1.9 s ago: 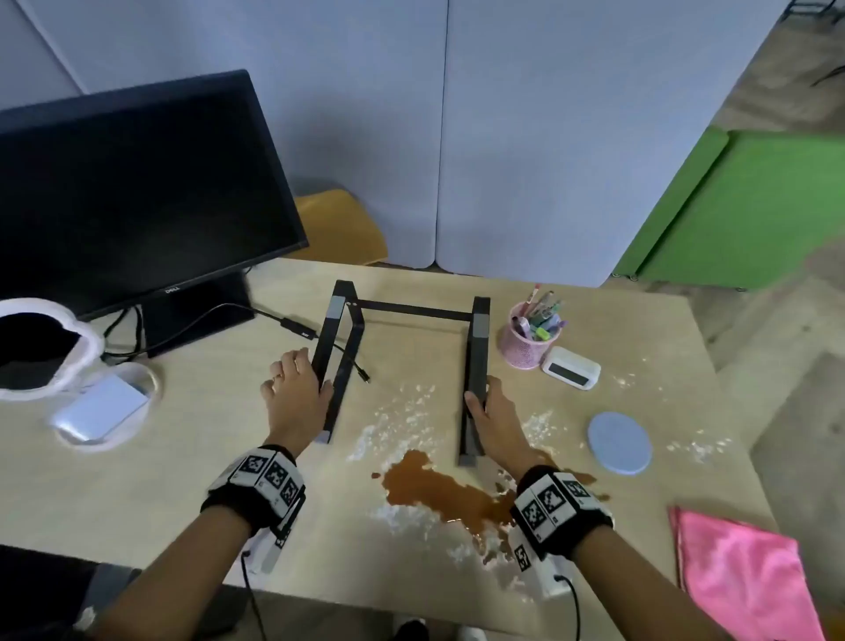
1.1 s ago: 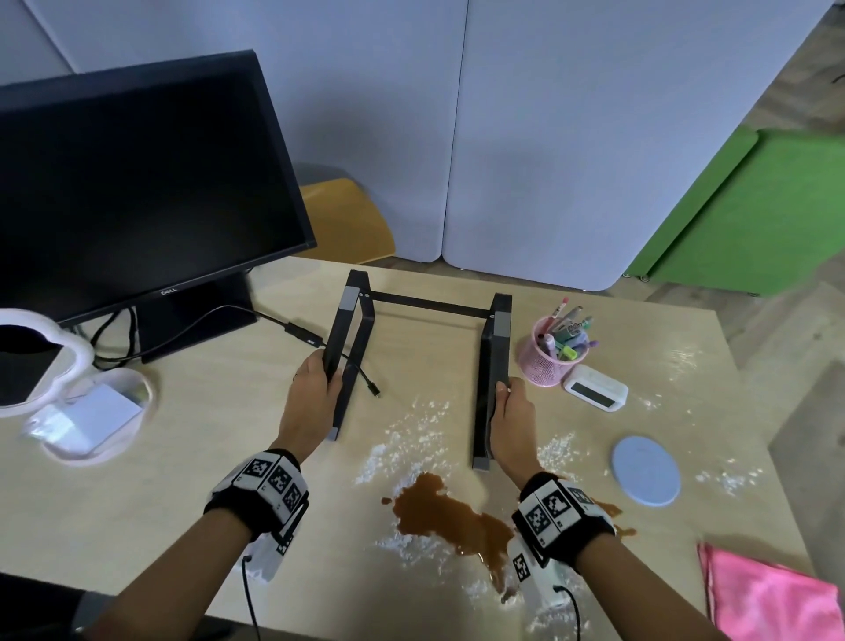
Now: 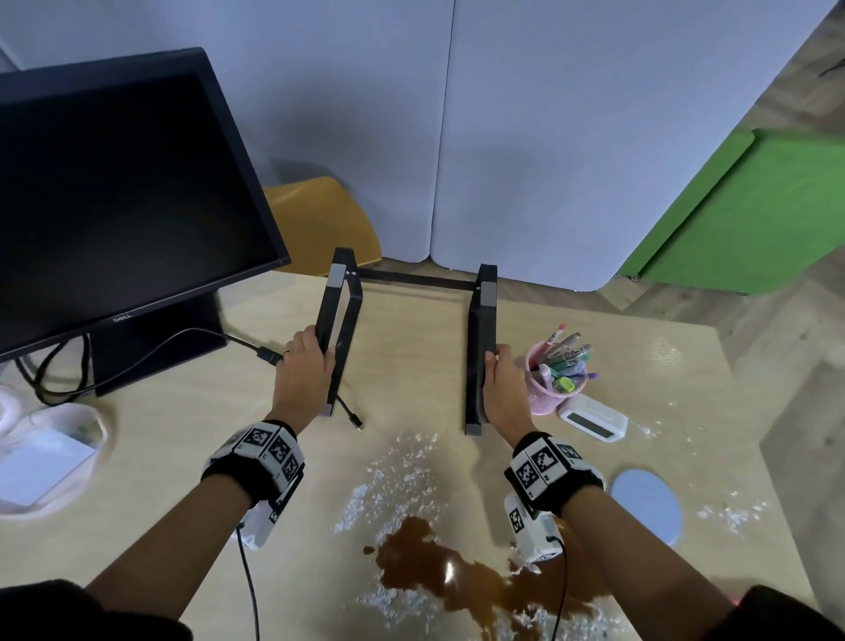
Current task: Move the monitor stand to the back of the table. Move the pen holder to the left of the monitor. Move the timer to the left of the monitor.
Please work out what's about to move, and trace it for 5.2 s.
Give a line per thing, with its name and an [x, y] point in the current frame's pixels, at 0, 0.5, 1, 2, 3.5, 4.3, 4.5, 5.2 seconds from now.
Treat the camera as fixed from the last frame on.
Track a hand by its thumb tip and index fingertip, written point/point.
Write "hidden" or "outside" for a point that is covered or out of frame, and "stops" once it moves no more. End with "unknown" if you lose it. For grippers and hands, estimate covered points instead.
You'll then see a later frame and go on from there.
pink mesh pen holder with pens: [552, 379] [552, 379] [549, 379] [360, 371] [196, 393] stops
white digital timer: [593, 419] [593, 419] [593, 419] [593, 419] [593, 419] [591, 417] [587, 416] [571, 371]
left hand: [330, 349]/[314, 336] [411, 382]/[419, 372] [429, 413]/[436, 400] [389, 428]/[339, 331] [221, 405]/[157, 379] [541, 390]/[545, 356] [573, 403]/[578, 370] [568, 401]/[572, 350]
right hand: [489, 354]/[488, 354] [538, 376]/[557, 357] [530, 393]/[569, 323] [329, 438]/[340, 303] [541, 411]/[574, 358] [601, 446]/[614, 405] [601, 440]/[609, 412] [600, 382]/[595, 360]

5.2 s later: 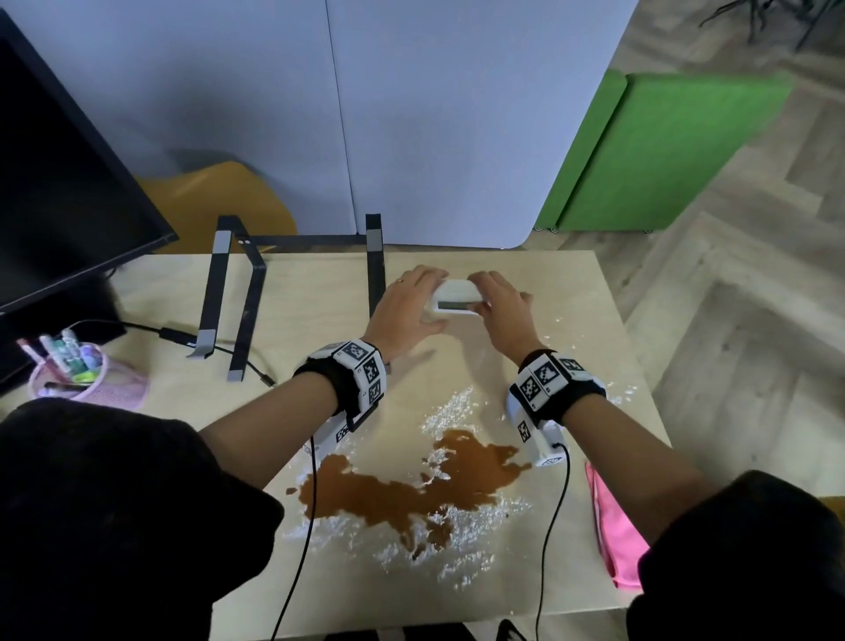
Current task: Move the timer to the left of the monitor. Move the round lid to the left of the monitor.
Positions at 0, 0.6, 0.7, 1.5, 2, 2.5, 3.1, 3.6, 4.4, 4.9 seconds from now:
white digital timer: [456, 299] [271, 263] [191, 273] [59, 457] [77, 452] [67, 464] stops
round light blue lid: [515, 411] [515, 411] [515, 411] [515, 411] [515, 411] [515, 411] [539, 408] [523, 426] [535, 418] [516, 395]
left hand: [446, 320]/[445, 275] [268, 278]/[252, 262] [182, 291]/[164, 276] [25, 469]/[7, 464] [82, 468]/[37, 451] [357, 424]/[367, 408] [492, 409]/[499, 394] [485, 398]/[489, 372] [483, 400]/[490, 379] [502, 384]/[500, 374]
right hand: [477, 302]/[471, 283] [338, 281]/[337, 248] [306, 285]/[303, 254] [155, 409]/[152, 411] [219, 414]/[214, 415] [437, 402]/[431, 383] [526, 420]/[562, 395] [516, 435]/[539, 396] [534, 447]/[541, 390] [521, 397]/[525, 365]

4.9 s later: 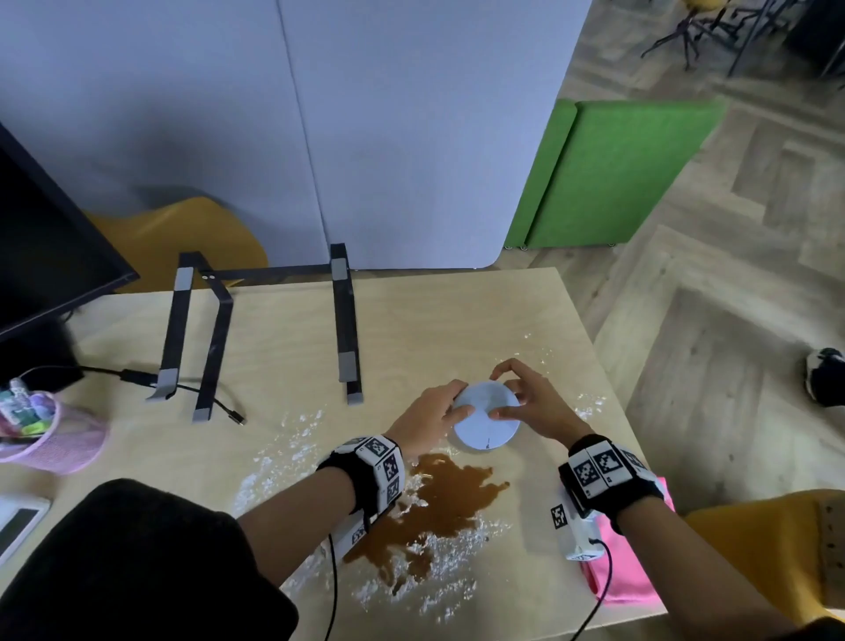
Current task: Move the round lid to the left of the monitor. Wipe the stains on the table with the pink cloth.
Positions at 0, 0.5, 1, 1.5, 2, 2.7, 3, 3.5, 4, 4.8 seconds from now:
round light blue lid: [486, 415] [293, 473] [117, 521] [100, 527] [107, 524] [79, 525] stops
pink cloth: [630, 550] [630, 550] [630, 550] [630, 550] [630, 550] [630, 550] [630, 550] [641, 546] [635, 543] [619, 502]
left hand: [473, 404]/[472, 395] [256, 452]/[269, 461] [58, 551]/[61, 560] [46, 552]/[46, 588] [54, 547]/[38, 561] [441, 482]/[442, 474] [551, 527]/[551, 519] [530, 544]/[534, 534] [515, 551]/[522, 544] [495, 542]/[501, 534]
right hand: [492, 416]/[495, 384] [397, 406]/[411, 428] [290, 446]/[304, 461] [293, 443]/[307, 459] [294, 450]/[303, 470] [538, 483]/[538, 471] [603, 538]/[637, 497] [605, 576]/[617, 535] [639, 553]/[655, 542] [654, 497]/[640, 480]

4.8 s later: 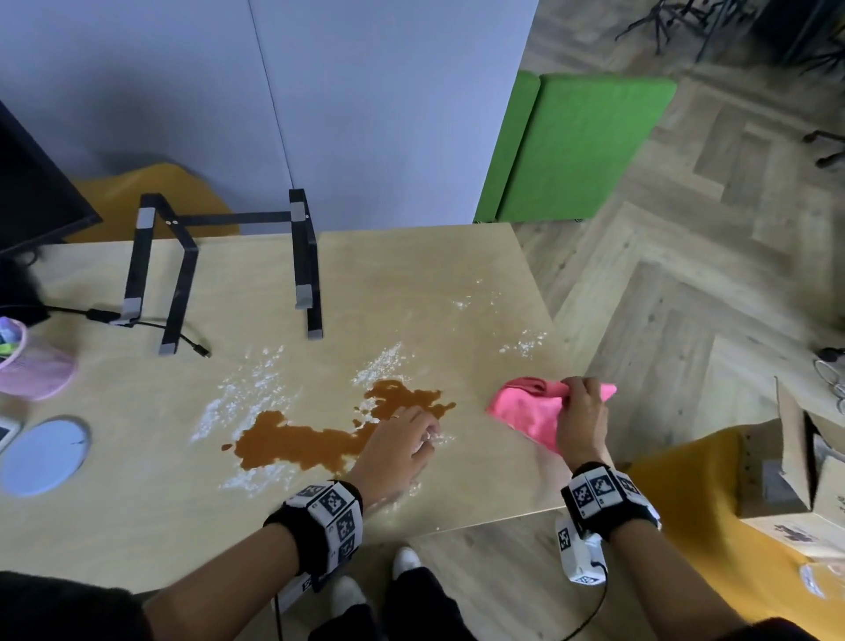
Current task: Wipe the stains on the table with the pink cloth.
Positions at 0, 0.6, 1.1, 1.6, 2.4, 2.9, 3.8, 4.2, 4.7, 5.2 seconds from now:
pink cloth: [545, 408] [537, 412] [539, 415] [539, 404] [536, 374] [507, 304] [482, 341] [526, 316] [483, 327] [483, 373]
left hand: [433, 439]/[439, 433] [427, 370]/[421, 344] [445, 356]/[434, 324] stops
right hand: [575, 402]/[564, 390] [508, 381]/[535, 378] [519, 364]/[535, 370] [509, 345]/[541, 349] [513, 342]/[523, 330] [484, 279]/[492, 266] [480, 309]/[470, 319] [531, 291]/[525, 289] [474, 318]/[461, 306] [483, 340]/[473, 346]

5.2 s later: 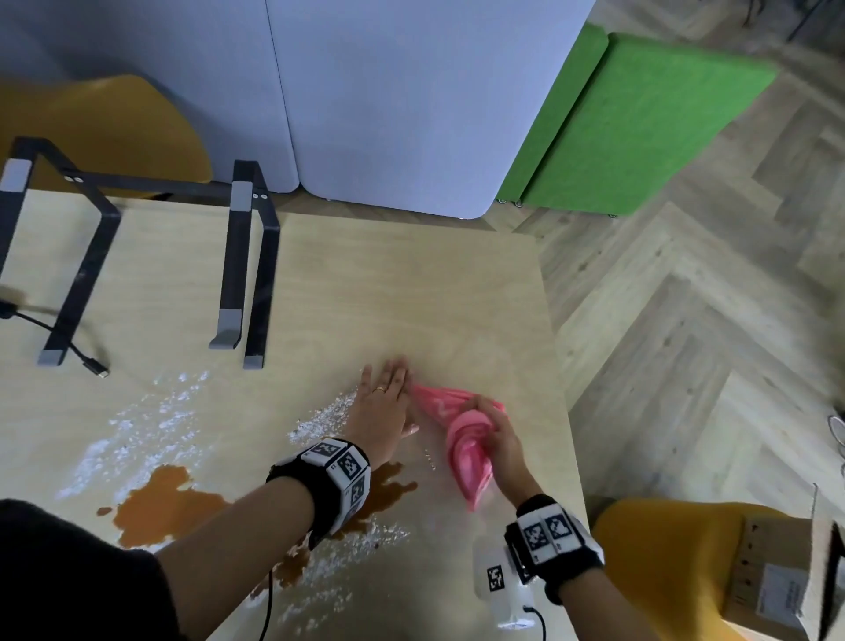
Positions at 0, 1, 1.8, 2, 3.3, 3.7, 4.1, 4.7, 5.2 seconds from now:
pink cloth: [462, 434] [458, 438] [449, 452] [435, 477] [408, 478] [380, 474] [387, 487] [375, 522] [361, 534]
left hand: [419, 420]/[410, 363] [388, 401]/[409, 362] [389, 405]/[408, 364] [370, 399]/[399, 362] outside/[67, 491] outside/[31, 506] outside/[33, 506] outside/[35, 507] outside/[39, 503]
right hand: [467, 411]/[452, 416] [442, 456]/[422, 418] [436, 463]/[431, 421] [425, 486]/[421, 438] [388, 466]/[374, 463] [366, 470]/[341, 453] [378, 471]/[370, 467] [364, 516]/[350, 483] [346, 527]/[340, 530]

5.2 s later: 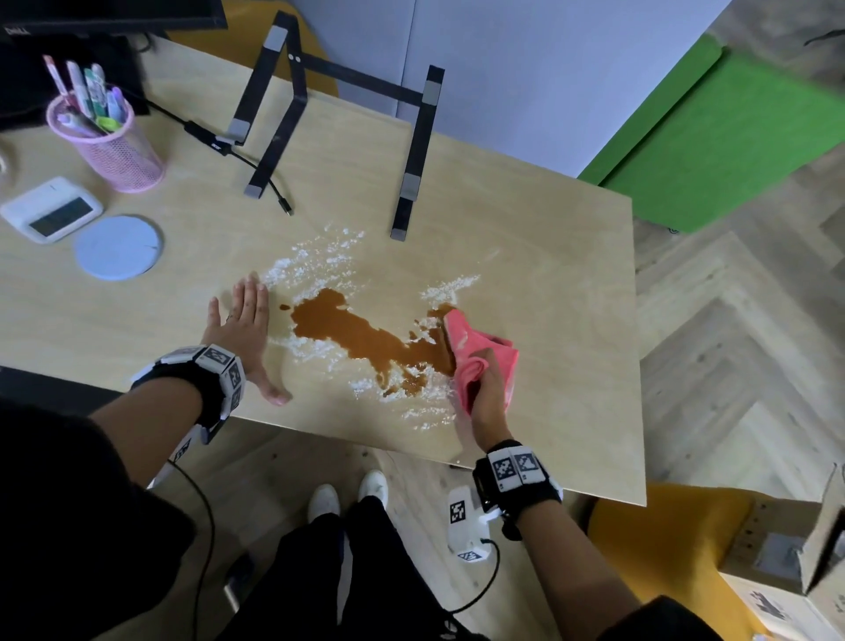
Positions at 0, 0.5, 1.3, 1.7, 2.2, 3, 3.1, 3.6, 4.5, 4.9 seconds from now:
pink cloth: [481, 363] [473, 388] [462, 351] [482, 304] [478, 273] [444, 301] [437, 308] [433, 315] [381, 373] [376, 325]
right hand: [472, 354]/[463, 359] [466, 398]/[451, 376] [439, 337]/[455, 326] [464, 289]/[471, 287] [472, 255]/[451, 274] [428, 281]/[412, 299] [425, 292]/[408, 308] [428, 293]/[412, 321] [346, 352]/[358, 348] [377, 323]/[369, 316]

